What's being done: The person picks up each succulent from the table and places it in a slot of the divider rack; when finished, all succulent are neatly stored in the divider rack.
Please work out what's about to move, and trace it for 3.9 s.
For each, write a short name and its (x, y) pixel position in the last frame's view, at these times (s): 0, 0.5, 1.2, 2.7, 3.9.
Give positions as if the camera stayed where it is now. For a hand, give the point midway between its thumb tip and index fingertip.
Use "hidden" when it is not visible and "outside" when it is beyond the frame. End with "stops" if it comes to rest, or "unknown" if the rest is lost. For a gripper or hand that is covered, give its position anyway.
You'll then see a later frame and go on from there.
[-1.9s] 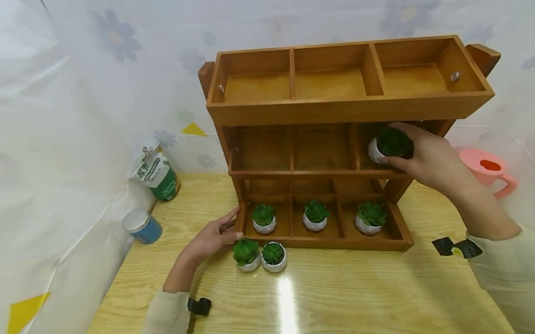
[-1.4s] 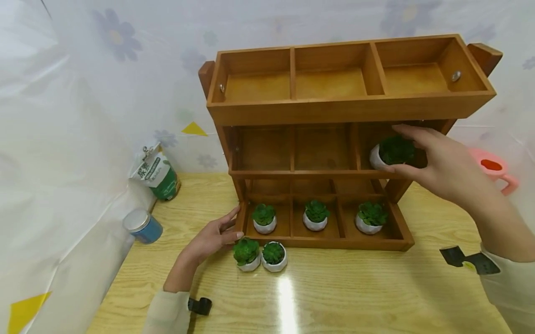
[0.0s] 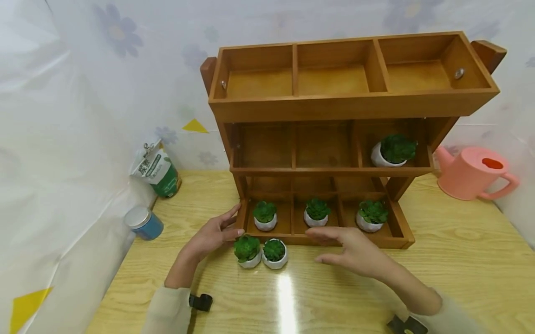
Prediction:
small spiky succulent in white pot: (275, 253) (275, 253) (275, 253) (273, 258) (290, 248)
right hand: (312, 246) (293, 251) (285, 254) (274, 258) (292, 247)

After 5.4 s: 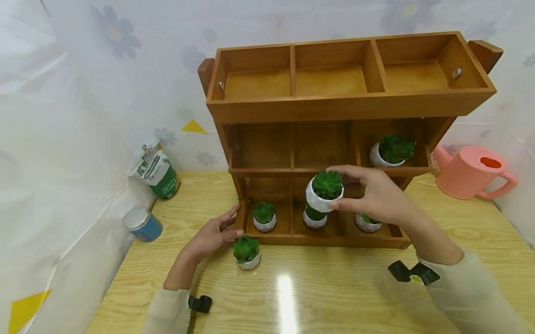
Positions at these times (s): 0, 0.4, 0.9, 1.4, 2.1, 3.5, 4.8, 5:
small spiky succulent in white pot: (325, 190) (332, 164) (326, 147) (318, 145) (321, 154) stops
right hand: (329, 189) (336, 164) (328, 147) (321, 145) (325, 153) (297, 232) (257, 252) (258, 254)

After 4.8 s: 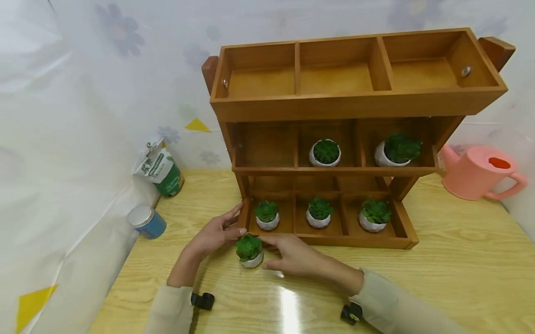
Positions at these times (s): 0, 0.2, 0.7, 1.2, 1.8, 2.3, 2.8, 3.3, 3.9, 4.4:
leafy succulent in white pot: (250, 250) (248, 254) (248, 255) (247, 257) (255, 252) (271, 221) (283, 192) (283, 166) (271, 146) (260, 141)
right hand: (260, 251) (260, 253) (251, 253) (248, 256) (256, 251) (273, 223) (287, 193) (287, 168) (276, 146) (263, 142)

